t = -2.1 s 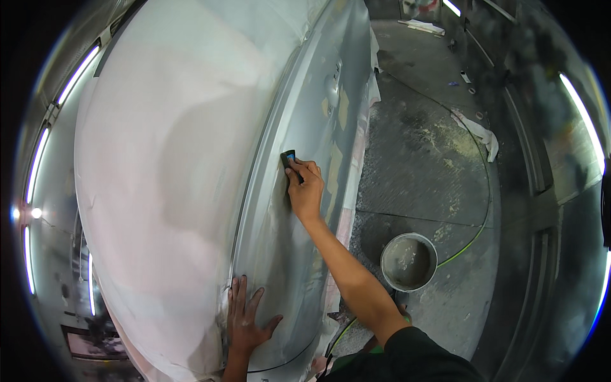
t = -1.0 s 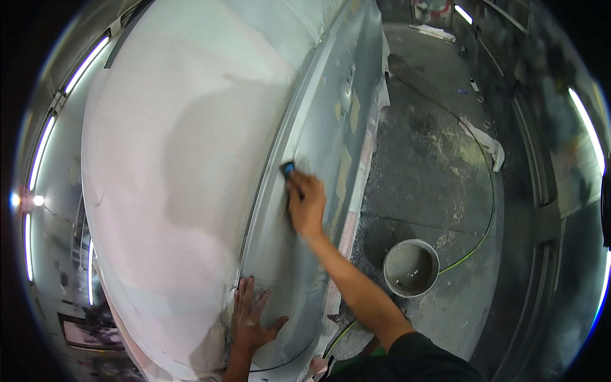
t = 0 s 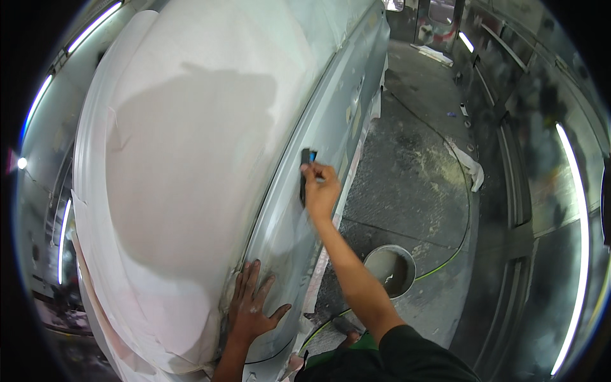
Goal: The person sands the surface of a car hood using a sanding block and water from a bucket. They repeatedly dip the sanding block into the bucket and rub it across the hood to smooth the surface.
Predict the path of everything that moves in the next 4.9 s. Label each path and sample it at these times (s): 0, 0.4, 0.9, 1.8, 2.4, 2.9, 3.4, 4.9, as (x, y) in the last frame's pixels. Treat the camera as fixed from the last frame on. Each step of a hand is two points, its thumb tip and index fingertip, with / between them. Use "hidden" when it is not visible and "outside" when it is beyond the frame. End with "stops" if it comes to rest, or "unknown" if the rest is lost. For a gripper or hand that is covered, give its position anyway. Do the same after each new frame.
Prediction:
blue sanding block wrapped in black sandpaper: (308, 162) (329, 145) (304, 185) (319, 171) (312, 202) (379, 246) (394, 275) (390, 277)
left hand: (288, 306)/(274, 278) (292, 304)/(278, 276) (279, 305)/(268, 277) (284, 305)/(271, 277) (273, 307)/(255, 279) (327, 312)/(318, 286) (348, 337)/(341, 327) (381, 269)/(388, 271)
right hand: (307, 166)/(313, 168) (325, 148)/(331, 149) (303, 192)/(302, 191) (320, 177)/(320, 175) (311, 212)/(313, 208) (381, 245)/(377, 245) (393, 278)/(392, 276) (392, 279)/(394, 273)

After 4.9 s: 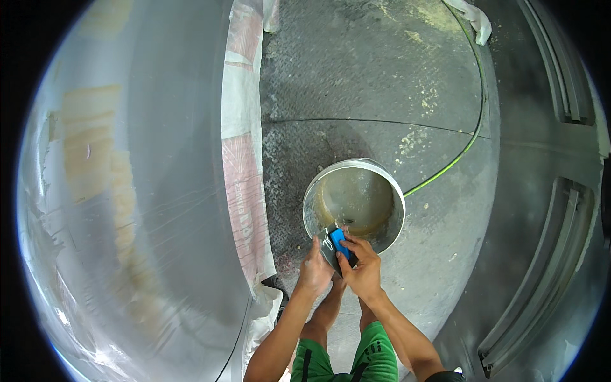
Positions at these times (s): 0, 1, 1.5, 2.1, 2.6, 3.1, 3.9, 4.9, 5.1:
blue sanding block wrapped in black sandpaper: (338, 247) (323, 246) (303, 272) (155, 309) (132, 308) (130, 235) (145, 241) (159, 239) (164, 290)
left hand: (316, 236)/(336, 229) (304, 241)/(329, 228) (288, 273)/(298, 253) outside/(91, 375) outside/(87, 368) outside/(87, 362) outside/(87, 368) stops
right hand: (343, 253)/(345, 241) (327, 263)/(323, 249) (294, 295)/(298, 273) (152, 318)/(154, 310) (136, 316)/(135, 309) (131, 247)/(133, 240) (147, 251)/(150, 244) (160, 257)/(163, 249) (162, 288)/(165, 280)

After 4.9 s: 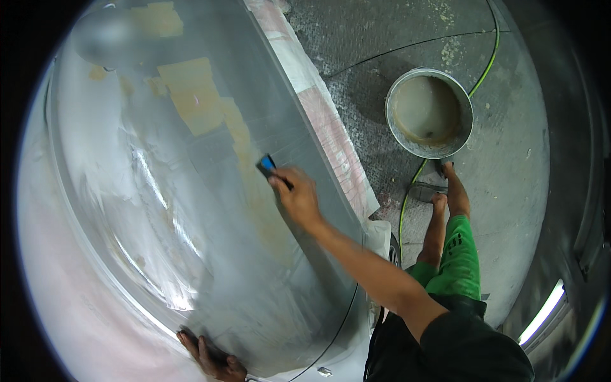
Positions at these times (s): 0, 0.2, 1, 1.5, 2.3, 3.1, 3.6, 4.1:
blue sanding block wrapped in black sandpaper: (271, 171) (284, 220) (281, 207) (273, 188) (280, 192) (239, 131) (243, 191) (237, 140)
left hand: (228, 356)/(195, 334) (228, 358)/(196, 336) (227, 360)/(194, 339) (225, 357)/(191, 333) (227, 355)/(194, 331) (198, 323)/(160, 305) (200, 332)/(168, 308) (201, 332)/(170, 307)
right hand: (276, 187)/(277, 179) (281, 218)/(284, 210) (283, 215)/(284, 208) (276, 196)/(277, 190) (284, 202)/(285, 198) (242, 147)/(244, 140) (242, 201)/(245, 190) (239, 151)/(242, 142)

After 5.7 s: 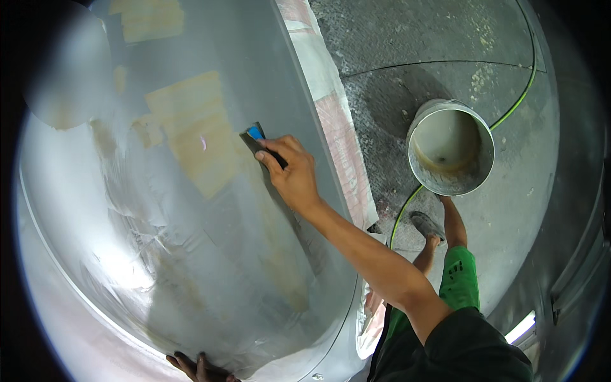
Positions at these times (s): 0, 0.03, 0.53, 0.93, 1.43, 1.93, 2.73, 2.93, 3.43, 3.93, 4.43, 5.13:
blue sanding block wrapped in black sandpaper: (260, 142) (262, 150) (270, 201) (262, 190) (245, 166) (242, 118) (250, 131) (253, 165) (463, 140) (445, 157) (215, 181) (193, 189)
left hand: (230, 377)/(201, 351) (230, 377)/(201, 352) (230, 378)/(201, 354) (231, 378)/(202, 354) (228, 377)/(202, 354) (230, 377)/(203, 354) (230, 377)/(201, 353) (229, 377)/(201, 353) (212, 370)/(162, 363) (225, 367)/(176, 360) (234, 365)/(201, 344) (240, 363)/(209, 342)
right hand: (268, 172)/(267, 164) (268, 172)/(266, 165) (274, 211)/(273, 203) (264, 193)/(264, 183) (248, 171)/(249, 162) (244, 144)/(247, 132) (254, 145)/(256, 138) (258, 172)/(260, 163) (460, 143)/(466, 141) (442, 161)/(446, 157) (218, 196)/(216, 178) (198, 201)/(196, 184)

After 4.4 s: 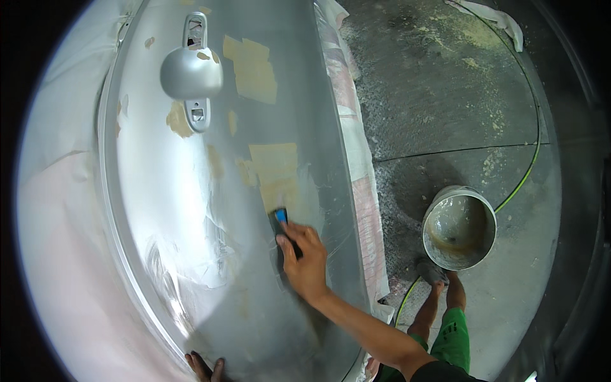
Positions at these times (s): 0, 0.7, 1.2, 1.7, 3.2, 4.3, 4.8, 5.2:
blue sanding block wrapped in black sandpaper: (284, 225) (267, 225) (260, 139) (244, 184) (262, 143) (275, 131) (267, 143) (267, 150)
right hand: (283, 237)/(285, 223) (269, 236)/(270, 222) (262, 157)/(263, 148) (246, 195)/(247, 182) (259, 162)/(263, 151) (272, 147)/(279, 138) (266, 158)/(269, 147) (270, 160)/(273, 156)

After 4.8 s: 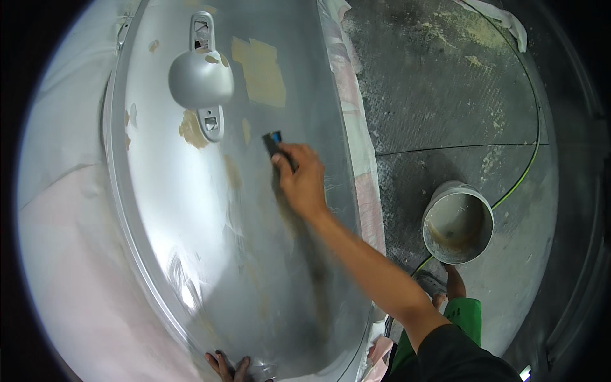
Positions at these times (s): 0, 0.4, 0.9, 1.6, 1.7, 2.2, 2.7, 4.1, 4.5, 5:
blue sanding block wrapped in black sandpaper: (276, 147) (275, 154) (281, 230) (283, 246) (280, 196) (283, 204) (293, 265) (301, 162) (300, 165) (302, 212)
right hand: (276, 162)/(278, 151) (279, 163)/(282, 159) (284, 240)/(285, 231) (286, 254)/(284, 246) (284, 216)/(283, 208) (288, 218)/(286, 212) (297, 264)/(293, 261) (304, 172)/(304, 171) (305, 175)/(303, 173) (305, 212)/(304, 208)

